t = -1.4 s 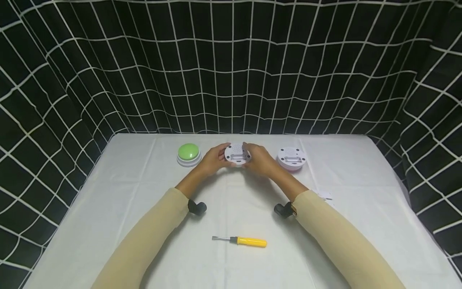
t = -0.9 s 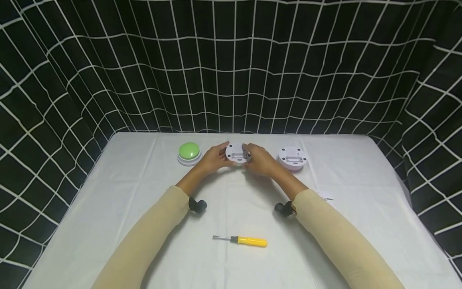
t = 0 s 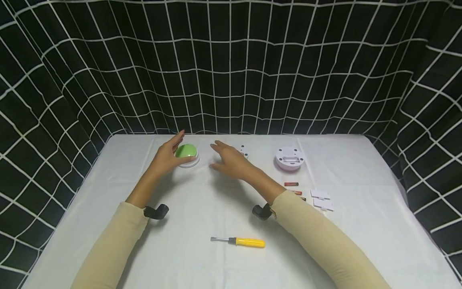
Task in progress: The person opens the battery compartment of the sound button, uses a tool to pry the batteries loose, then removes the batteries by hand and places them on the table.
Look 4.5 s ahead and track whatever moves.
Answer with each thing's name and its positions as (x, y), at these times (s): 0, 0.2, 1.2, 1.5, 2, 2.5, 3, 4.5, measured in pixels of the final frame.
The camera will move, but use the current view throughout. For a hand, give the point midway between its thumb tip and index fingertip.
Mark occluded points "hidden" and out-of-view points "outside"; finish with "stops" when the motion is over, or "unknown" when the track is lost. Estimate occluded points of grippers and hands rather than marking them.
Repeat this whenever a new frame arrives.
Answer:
white sound button with green top: (188, 155) (188, 155) (186, 154) (186, 152) (193, 152) (209, 173) (219, 184) (233, 200)
left hand: (204, 145) (199, 147) (200, 153) (200, 151) (207, 150) (216, 169) (225, 178) (235, 192)
right hand: (223, 154) (216, 157) (206, 166) (208, 163) (219, 163) (229, 170) (237, 176) (247, 189)

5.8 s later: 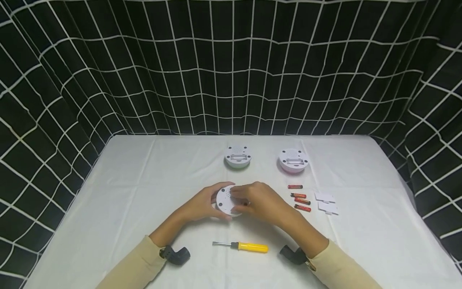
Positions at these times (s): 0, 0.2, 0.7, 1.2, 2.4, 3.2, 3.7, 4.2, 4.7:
white plastic battery cover: hidden hidden hidden hidden hidden (229, 206) (230, 205) (233, 200) (252, 199)
right hand: (242, 197) (242, 199) (246, 203) (247, 204) (242, 201) (247, 198) (247, 198) (250, 198) (265, 194)

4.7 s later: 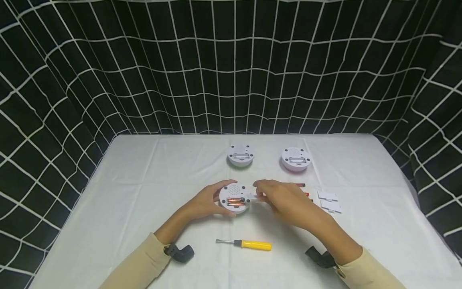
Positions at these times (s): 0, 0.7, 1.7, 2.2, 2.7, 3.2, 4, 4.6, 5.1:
white plastic battery cover: (255, 197) (272, 192) (301, 188) (319, 187) (330, 198) (335, 211) (335, 216) stops
right hand: (267, 192) (281, 191) (310, 185) (323, 185) (334, 195) (340, 207) (342, 214) (338, 217) (337, 211)

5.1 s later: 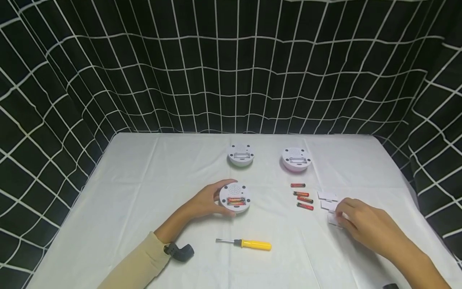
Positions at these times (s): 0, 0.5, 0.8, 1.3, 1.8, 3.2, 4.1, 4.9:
yellow-handled screwdriver: (244, 243) (244, 243) (244, 243) (244, 243) (244, 243) (246, 235) (249, 217) (259, 200)
right hand: (337, 212) (310, 210) (298, 210) (272, 215) (260, 231) (257, 228) (259, 213) (267, 198)

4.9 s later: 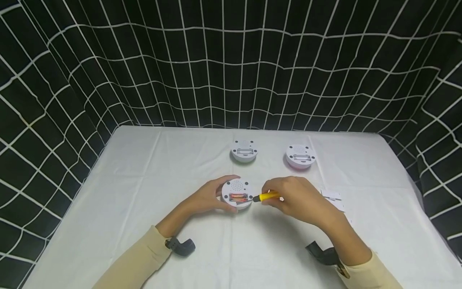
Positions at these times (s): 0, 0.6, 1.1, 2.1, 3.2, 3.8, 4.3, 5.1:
yellow-handled screwdriver: (262, 197) (261, 201) (263, 195) (266, 189) (266, 189) (268, 188) (269, 187) (264, 192)
right hand: (271, 195) (270, 197) (271, 192) (274, 187) (273, 184) (276, 185) (277, 185) (272, 189)

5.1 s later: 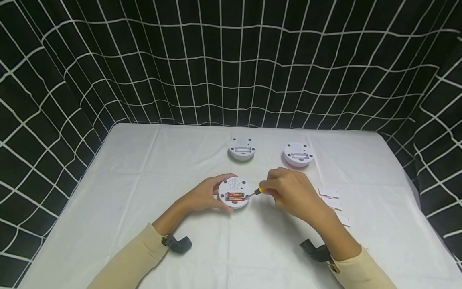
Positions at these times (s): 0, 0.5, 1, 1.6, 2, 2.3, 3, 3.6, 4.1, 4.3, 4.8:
yellow-handled screwdriver: (262, 190) (259, 192) (263, 189) (264, 189) (264, 192) (249, 214) (239, 229) (237, 237) stops
right hand: (270, 187) (268, 189) (270, 185) (271, 185) (270, 190) (259, 210) (253, 224) (256, 230) stops

